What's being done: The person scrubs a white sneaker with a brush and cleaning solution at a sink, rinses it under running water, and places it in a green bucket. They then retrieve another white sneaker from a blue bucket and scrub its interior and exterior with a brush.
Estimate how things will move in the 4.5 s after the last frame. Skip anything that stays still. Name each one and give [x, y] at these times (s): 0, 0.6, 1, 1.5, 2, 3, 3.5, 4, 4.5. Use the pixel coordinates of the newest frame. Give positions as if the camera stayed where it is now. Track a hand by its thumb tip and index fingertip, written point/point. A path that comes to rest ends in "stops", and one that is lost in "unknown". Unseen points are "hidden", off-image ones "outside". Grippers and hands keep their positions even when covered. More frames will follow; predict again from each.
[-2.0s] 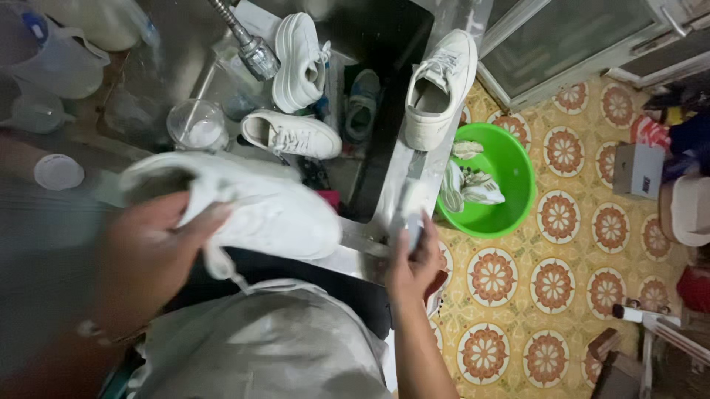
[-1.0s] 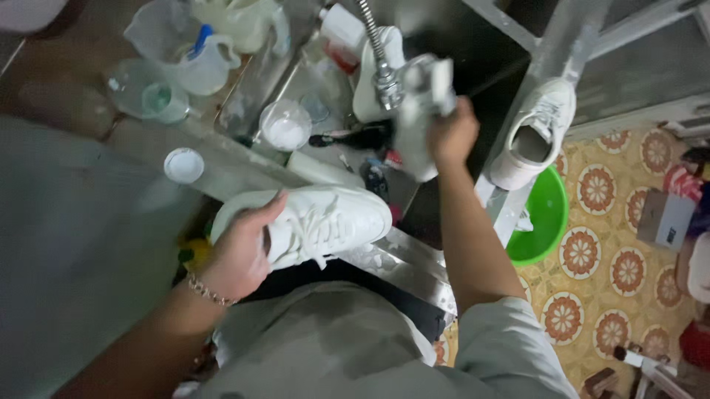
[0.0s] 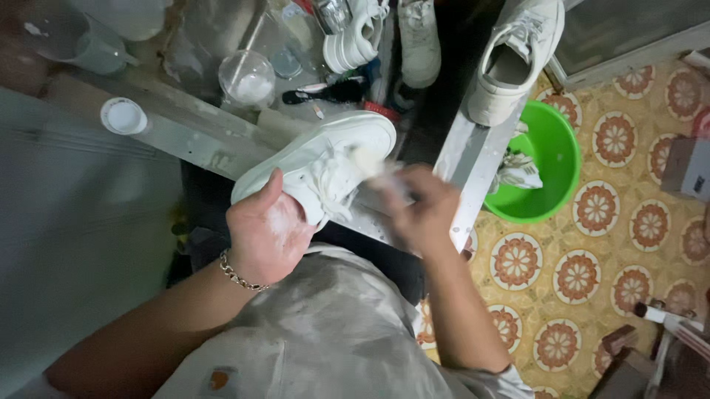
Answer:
white platform sneaker: [316, 166] [318, 166] [319, 168] [323, 164] [324, 166] [321, 164] [324, 175] [315, 175] [301, 175]
white scrub brush with dark bristles: [375, 168] [351, 174] [315, 210] [361, 177] [393, 156] [380, 159] [413, 161] [368, 181] [369, 186]
left hand: [283, 160]/[330, 149] [271, 155]/[324, 135] [260, 164]/[333, 151] [251, 158]/[338, 149] [242, 154]/[341, 144] [255, 141]/[331, 150] [274, 175]/[310, 193] [242, 206]/[257, 206] [319, 260]/[316, 260]
right hand: [379, 183]/[388, 181] [356, 188]/[369, 187] [319, 222]/[333, 217] [371, 192]/[380, 198] [401, 166]/[406, 171] [382, 172]/[395, 175] [413, 179]/[423, 178] [377, 192]/[386, 195] [378, 198]/[387, 200]

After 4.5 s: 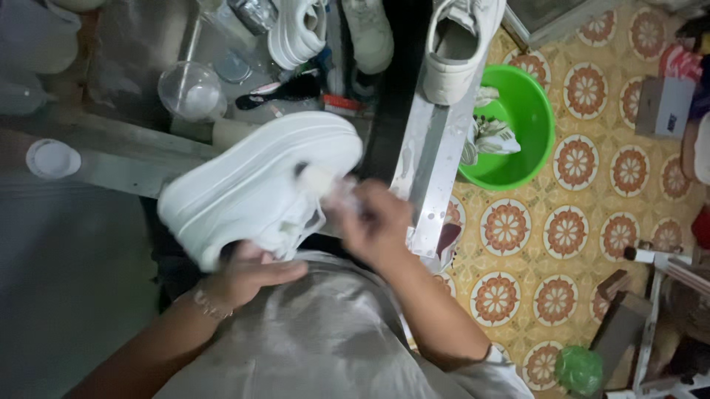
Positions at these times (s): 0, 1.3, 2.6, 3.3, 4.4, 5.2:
white platform sneaker: [261, 186] [264, 135] [256, 116] [294, 123] [290, 125] [291, 129]
white scrub brush with dark bristles: [327, 188] [405, 119] [374, 174] [335, 184] [331, 191] [337, 199]
left hand: [295, 270]/[292, 270] [285, 192]/[288, 156] [249, 164]/[234, 106] [280, 172]/[272, 95] [277, 170]/[263, 108] [277, 169]/[268, 110]
right hand: [339, 200]/[349, 200] [411, 135]/[403, 147] [389, 186]/[383, 174] [321, 200]/[321, 196] [306, 191]/[315, 190] [315, 198]/[312, 197]

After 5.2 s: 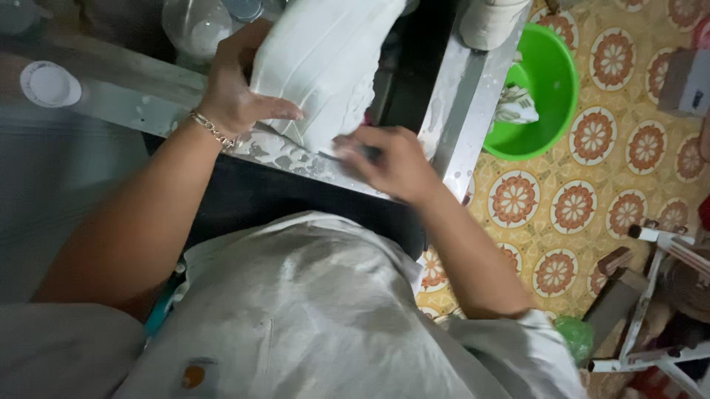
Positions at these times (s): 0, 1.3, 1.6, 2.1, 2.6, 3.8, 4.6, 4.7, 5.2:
white platform sneaker: [319, 69] [318, 68] [323, 73] [317, 70] [314, 70] [347, 78] [345, 70] [343, 71] [279, 61]
white scrub brush with dark bristles: [364, 153] hidden [347, 147] [345, 154] [343, 161] [358, 158] [358, 154] [352, 159] [438, 158]
left hand: [303, 115]/[294, 46] [296, 98]/[295, 41] [303, 100]/[292, 46] [296, 90]/[300, 43] [286, 86]/[292, 70] [311, 96]/[318, 73] [317, 94]/[317, 39] [316, 98]/[317, 47] [236, 49]/[274, 49]
right hand: [342, 151]/[337, 150] [349, 123]/[359, 129] [336, 145]/[341, 159] [352, 120]/[353, 117] [330, 133]/[334, 140] [348, 163]/[350, 170] [356, 148]/[362, 165] [354, 145]/[357, 158] [454, 170]/[443, 162]

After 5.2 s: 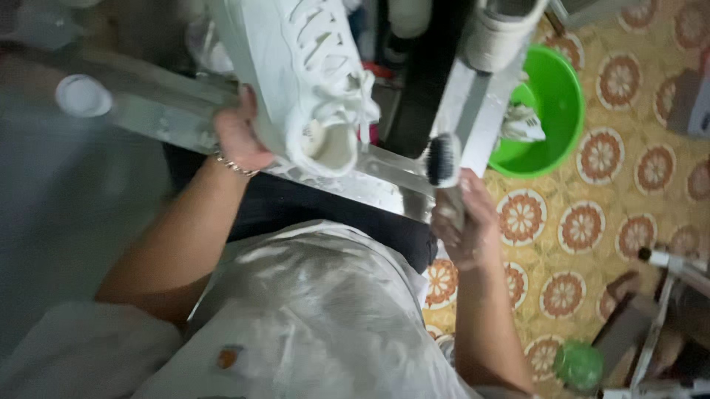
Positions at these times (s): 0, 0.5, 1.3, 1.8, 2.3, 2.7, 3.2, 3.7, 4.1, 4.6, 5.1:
white platform sneaker: [297, 75] [272, 74] [285, 148] [266, 117] [316, 115] [330, 140] [323, 132] [342, 128] [338, 136] [333, 114] [364, 65]
white scrub brush with dark bristles: [446, 172] [437, 157] hidden hidden [410, 96] [405, 89] [421, 148] [380, 209] [438, 168] [381, 214] hidden
left hand: [259, 63]/[293, 64] [283, 144]/[292, 83] [269, 179]/[279, 139] [285, 188]/[254, 112] [318, 184]/[270, 101] [337, 212]/[287, 134] [381, 170]/[384, 97] [406, 184]/[410, 105] [396, 186]/[402, 117] [386, 188]/[404, 132] [389, 72]/outside
right hand: [462, 184]/[451, 176] [435, 183]/[442, 170] [344, 170]/[343, 165] [351, 135]/[350, 137] [407, 117]/[426, 84] [360, 176]/[382, 79] [429, 171]/[438, 153] [380, 223]/[395, 222] [442, 182]/[452, 182] [388, 227]/[394, 216] [325, 121]/[414, 31]

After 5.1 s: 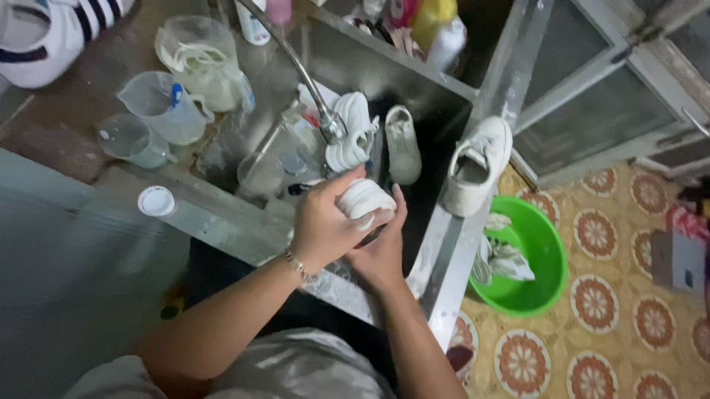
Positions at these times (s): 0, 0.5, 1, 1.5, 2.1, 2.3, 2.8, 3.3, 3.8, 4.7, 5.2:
white platform sneaker: [364, 205] [383, 200] [374, 198] [363, 196] [368, 196] [366, 195] [353, 179] [361, 170] [360, 181] [349, 175] [363, 164]
left hand: [380, 212]/[362, 167] [285, 88]/[265, 58] [271, 55]/[252, 53] [304, 105]/[347, 120] [363, 132]/[366, 151] [379, 137]/[358, 155] [371, 117]/[382, 137] [374, 126]/[381, 109] [374, 124]/[365, 118] [374, 122]/[354, 126] [361, 123]/[354, 115]
right hand: [331, 240]/[401, 187] [365, 214]/[415, 180] [360, 220]/[401, 175] [350, 217]/[388, 169] [351, 219]/[391, 186] [349, 214]/[387, 182] [347, 179]/[386, 153] [386, 157]/[376, 155] [392, 156]/[370, 168] [376, 151]/[352, 155] [378, 155]/[381, 160]

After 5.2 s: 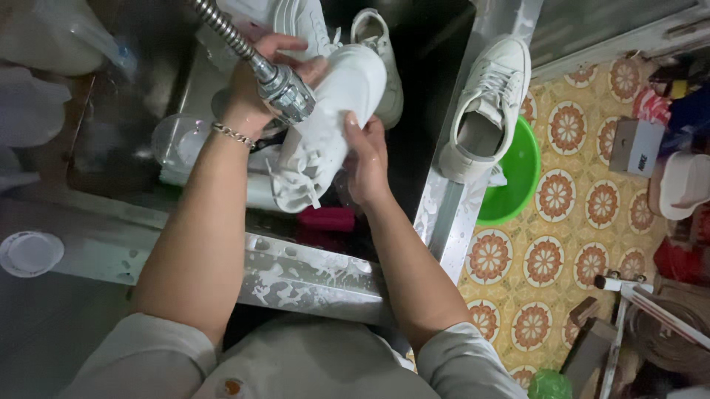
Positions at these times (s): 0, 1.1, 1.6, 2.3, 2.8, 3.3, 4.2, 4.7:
white platform sneaker: [331, 127] [361, 104] [357, 109] [347, 108] [355, 110] [356, 128] [355, 121] [361, 117]
left hand: [321, 66]/[307, 50] [284, 141]/[270, 159] [316, 144]/[334, 74] [273, 107]/[262, 122] [301, 108]/[292, 114] [352, 127]/[336, 126] [336, 120]/[325, 137] [342, 115]/[329, 112]
right hand: [351, 118]/[354, 114] [403, 99]/[375, 83] [394, 106]/[368, 90] [379, 97]/[391, 106] [365, 95]/[393, 95] [369, 93]/[361, 105] [372, 115]/[394, 112] [373, 108]/[399, 103]

